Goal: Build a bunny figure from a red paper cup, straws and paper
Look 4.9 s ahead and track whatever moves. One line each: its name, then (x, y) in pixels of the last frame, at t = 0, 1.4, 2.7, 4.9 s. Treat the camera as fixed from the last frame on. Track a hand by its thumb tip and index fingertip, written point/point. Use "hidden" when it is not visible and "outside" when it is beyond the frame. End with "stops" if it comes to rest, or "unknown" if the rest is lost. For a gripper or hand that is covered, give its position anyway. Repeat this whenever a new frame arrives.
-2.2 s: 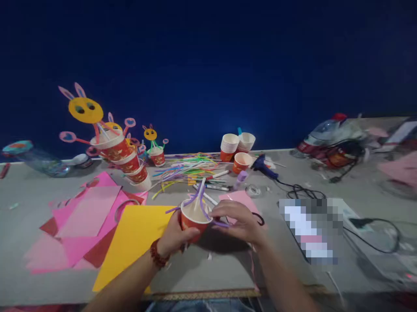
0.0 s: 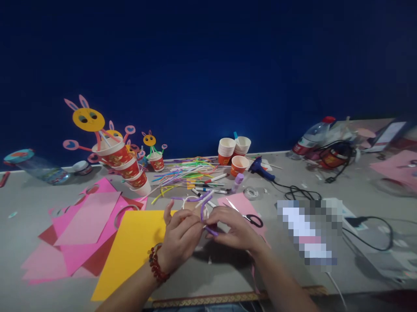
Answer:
blue hot glue gun: (259, 168) hidden (240, 230) hidden

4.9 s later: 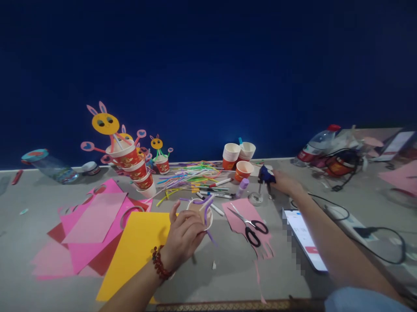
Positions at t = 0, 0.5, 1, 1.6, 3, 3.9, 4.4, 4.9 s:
red paper cup with purple and white straws: (203, 217) (205, 219) (206, 218) (208, 220) (208, 220) (207, 219) (209, 221) (210, 222)
left hand: (204, 227)/(207, 231) (206, 228)/(208, 232) (206, 228)/(209, 232) (206, 231)/(209, 233) (206, 230)/(209, 236) (206, 229)/(209, 234) (209, 232)/(213, 236) (213, 236)/(215, 241)

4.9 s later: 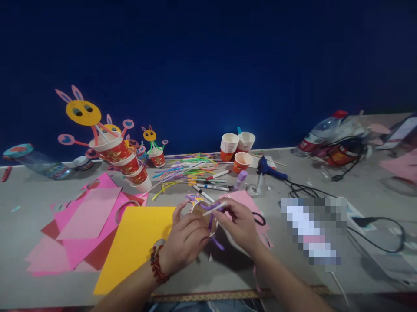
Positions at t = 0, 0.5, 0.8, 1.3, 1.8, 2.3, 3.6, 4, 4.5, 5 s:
red paper cup with purple and white straws: (205, 218) (205, 218) (204, 217) (203, 218) (202, 218) (201, 218) (207, 260) (208, 261) (212, 258) (212, 258)
left hand: (208, 232)/(211, 238) (206, 231)/(208, 237) (204, 231)/(207, 234) (203, 230)/(206, 235) (202, 230)/(206, 235) (201, 230)/(197, 215) (189, 235)/(208, 225) (192, 232)/(202, 230) (194, 231)/(198, 230) (193, 230)/(203, 223)
right hand: (214, 210)/(213, 211) (212, 212)/(210, 214) (214, 223)/(208, 209) (212, 238)/(208, 230) (211, 237)/(209, 234) (212, 235)/(210, 232) (233, 266)/(238, 258) (235, 268)/(235, 256) (237, 268)/(236, 255) (236, 264)/(236, 253)

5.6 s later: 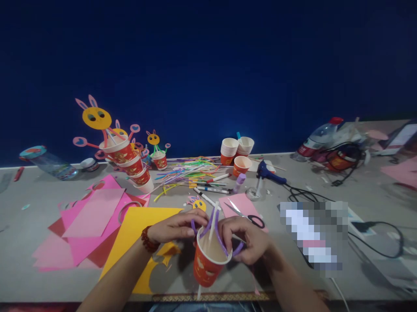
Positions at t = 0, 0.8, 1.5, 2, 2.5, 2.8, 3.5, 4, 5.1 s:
red paper cup with purple and white straws: (210, 257) (210, 259) (210, 259) (209, 262) (204, 259) (204, 255) (205, 258) (205, 256) (207, 248)
left hand: (193, 234)/(209, 229) (193, 237)/(201, 234) (194, 235)/(200, 230) (192, 240)/(196, 237) (189, 238)/(193, 235) (189, 234)/(193, 233) (188, 232)/(191, 232) (188, 231)/(192, 230) (188, 229)/(195, 226)
right hand: (233, 266)/(233, 253) (231, 265)/(232, 252) (233, 263)/(232, 250) (233, 264)/(231, 252) (229, 263)/(229, 252) (228, 260)/(228, 250) (231, 266)/(227, 252) (230, 261)/(229, 248) (230, 254)/(229, 245)

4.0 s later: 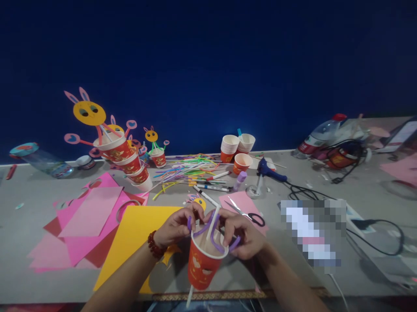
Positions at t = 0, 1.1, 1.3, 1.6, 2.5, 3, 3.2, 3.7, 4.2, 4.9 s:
red paper cup with purple and white straws: (206, 258) (208, 250) (206, 244) (205, 238) (203, 224) (203, 224) (203, 224) (204, 225) stops
left hand: (188, 232)/(192, 230) (188, 230)/(195, 226) (189, 225)/(196, 222) (189, 225)/(198, 215) (192, 204)/(193, 208) (192, 202)/(195, 206) (193, 207)/(196, 207) (192, 215)/(199, 209) (200, 214)/(204, 210) (194, 210)/(199, 208)
right hand: (232, 263)/(230, 250) (232, 256)/(231, 246) (230, 254)/(229, 245) (225, 248)/(225, 240) (219, 239)/(216, 236) (217, 241)/(216, 237) (218, 240)/(217, 237) (218, 240)/(215, 238) (219, 242)/(218, 239) (222, 241)/(220, 240)

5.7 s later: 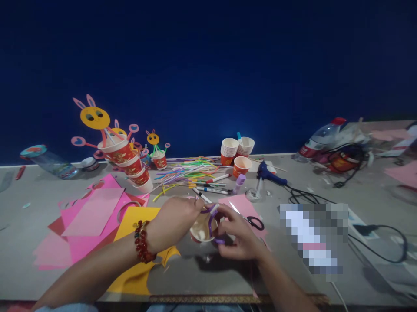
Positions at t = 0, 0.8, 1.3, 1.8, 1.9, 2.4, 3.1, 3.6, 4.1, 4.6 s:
red paper cup with purple and white straws: (203, 228) (204, 229) (203, 231) (202, 236) (202, 238) (205, 240) (203, 240) (205, 241) (204, 239) (205, 237)
left hand: (194, 211)/(198, 211) (196, 213)/(201, 212) (201, 216)/(200, 219) (194, 217)/(196, 219) (195, 219)/(198, 219) (191, 222)/(201, 212) (190, 218)/(196, 215) (191, 223)/(191, 219) (191, 216)/(193, 219) (190, 216)/(194, 218)
right hand: (220, 242)/(218, 240) (219, 242)/(217, 240) (219, 243)/(217, 239) (218, 243)/(217, 242) (218, 243)/(218, 242) (224, 242)/(226, 238) (223, 244)/(225, 241) (223, 242)/(226, 239) stops

